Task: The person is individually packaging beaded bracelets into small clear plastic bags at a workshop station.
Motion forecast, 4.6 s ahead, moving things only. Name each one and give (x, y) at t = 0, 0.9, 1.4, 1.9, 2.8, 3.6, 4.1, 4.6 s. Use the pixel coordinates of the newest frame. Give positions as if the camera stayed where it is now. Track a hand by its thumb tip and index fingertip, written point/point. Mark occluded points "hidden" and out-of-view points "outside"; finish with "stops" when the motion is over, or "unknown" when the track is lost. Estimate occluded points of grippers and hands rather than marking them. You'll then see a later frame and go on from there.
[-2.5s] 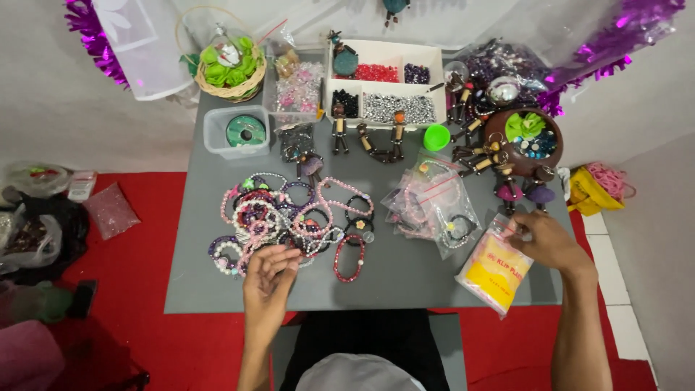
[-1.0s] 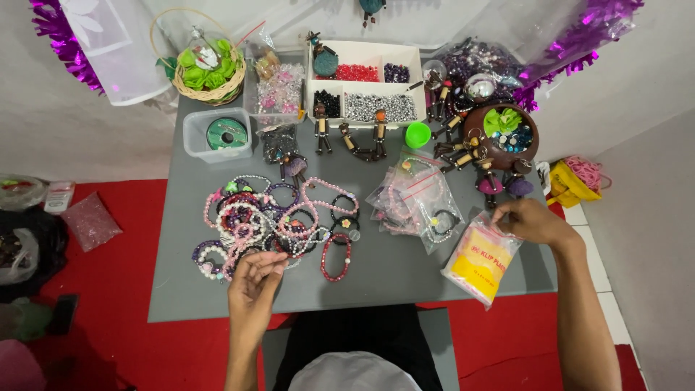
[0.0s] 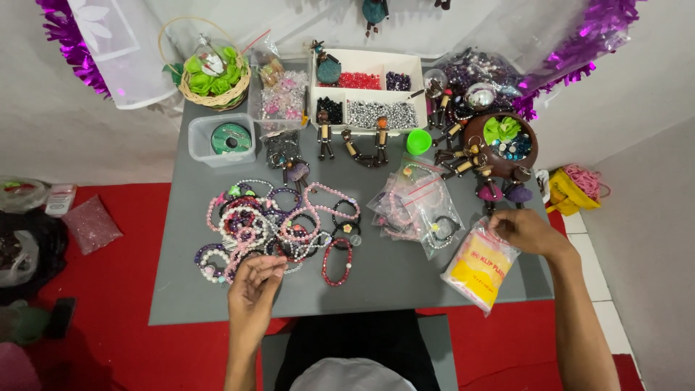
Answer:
small clear zip bag: hidden hidden hidden (503, 222) (382, 296) (375, 265) (372, 264) (382, 270)
left hand: (279, 272)/(277, 262) (280, 272)/(278, 263) (280, 271)/(278, 262) (281, 272)/(278, 263) (400, 319)/(390, 279) (366, 285)/(363, 278) (387, 302)/(383, 314) (358, 265)/(358, 249)
right hand: (498, 231)/(491, 233) (504, 230)/(490, 233) (508, 227)/(493, 228) (526, 217)/(517, 206) (392, 275)/(404, 273) (385, 280)/(386, 271) (381, 284)/(394, 282) (386, 269)/(397, 258)

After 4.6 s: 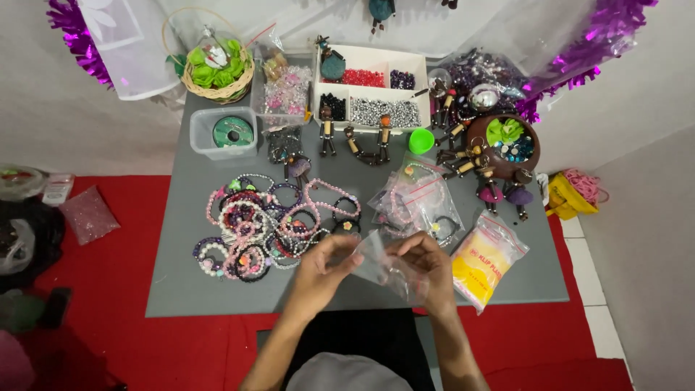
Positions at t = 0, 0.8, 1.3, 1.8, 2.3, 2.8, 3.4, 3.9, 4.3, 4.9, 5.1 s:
small clear zip bag: (384, 266) (372, 278) (367, 272) (363, 280) (350, 282) (283, 279) (296, 269) (316, 270) (313, 273) (331, 261) (339, 260)
black bracelet with clear charm: (346, 230) (346, 230) (346, 230) (346, 230) (346, 230) (346, 230) (375, 214) (385, 207) (388, 207) (388, 214) (372, 234)
left hand: (360, 261)/(361, 245) (357, 266)/(365, 259) (346, 262)/(346, 248) (388, 307)/(377, 251) (374, 310)/(354, 249) (269, 277)/(273, 232) (316, 278)/(292, 231) (338, 273)/(319, 234) (332, 275)/(315, 236) (354, 278)/(327, 231) (370, 271)/(337, 225)
right hand: (389, 265)/(400, 254) (389, 264)/(387, 256) (406, 256)/(404, 249) (381, 265)/(381, 262) (367, 263)/(366, 265) (374, 244)/(360, 236) (383, 215)/(377, 202) (402, 211)/(390, 202) (403, 207)/(389, 207) (391, 220)/(382, 211) (380, 223)/(371, 211)

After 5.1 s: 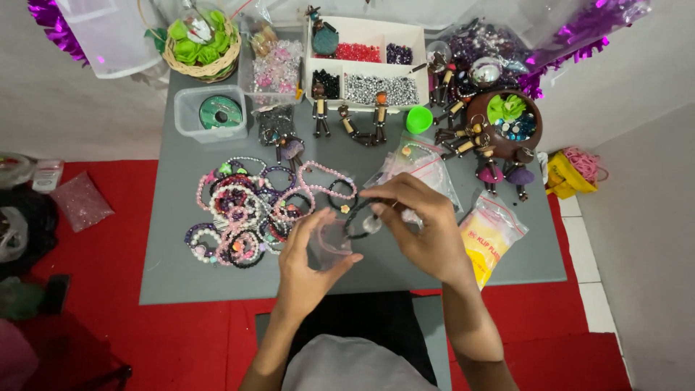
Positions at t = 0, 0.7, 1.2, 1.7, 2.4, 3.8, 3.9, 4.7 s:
small clear zip bag: (330, 245) (335, 234) (332, 237) (342, 224) (361, 214) (367, 230) (364, 227) (362, 227)
black bracelet with clear charm: (363, 218) (344, 216) (331, 242) (333, 238) (348, 227) hidden hidden (355, 238)
left hand: (363, 256)/(328, 209) (368, 235)/(320, 199) (362, 240)/(318, 202) (349, 231)/(331, 207) (355, 214)/(350, 208) (357, 224)/(360, 228) (352, 220)/(355, 222) (344, 221)/(346, 223)
right hand: (372, 207)/(361, 194) (358, 219)/(348, 204) (353, 228)/(337, 215) (364, 217)/(362, 210) (380, 219)/(395, 180) (370, 225)/(375, 226) (367, 223)/(371, 222) (366, 223)/(367, 220)

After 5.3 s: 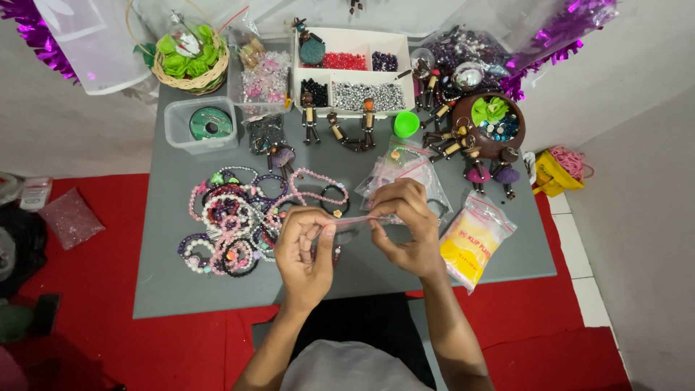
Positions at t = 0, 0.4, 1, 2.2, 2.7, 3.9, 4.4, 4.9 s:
small clear zip bag: (352, 225) (346, 221) (336, 216) (351, 227) (385, 185) (415, 174) (426, 170) (426, 170)
black bracelet with clear charm: (343, 235) (339, 232) (341, 236) (363, 231) (388, 197) (422, 175) (434, 174) (434, 174)
left hand: (329, 221)/(331, 224) (316, 217)/(318, 218) (299, 211)/(301, 209) (351, 238)/(330, 226) (334, 236)/(316, 211) (311, 239)/(296, 217) (302, 236)/(289, 217) (289, 235)/(281, 221)
right hand: (369, 217)/(369, 217) (369, 210)/(369, 211) (355, 238)/(350, 206) (373, 222)/(373, 189) (408, 193)/(413, 176) (433, 198)/(427, 186) (461, 196)/(460, 192) (494, 218)/(496, 206)

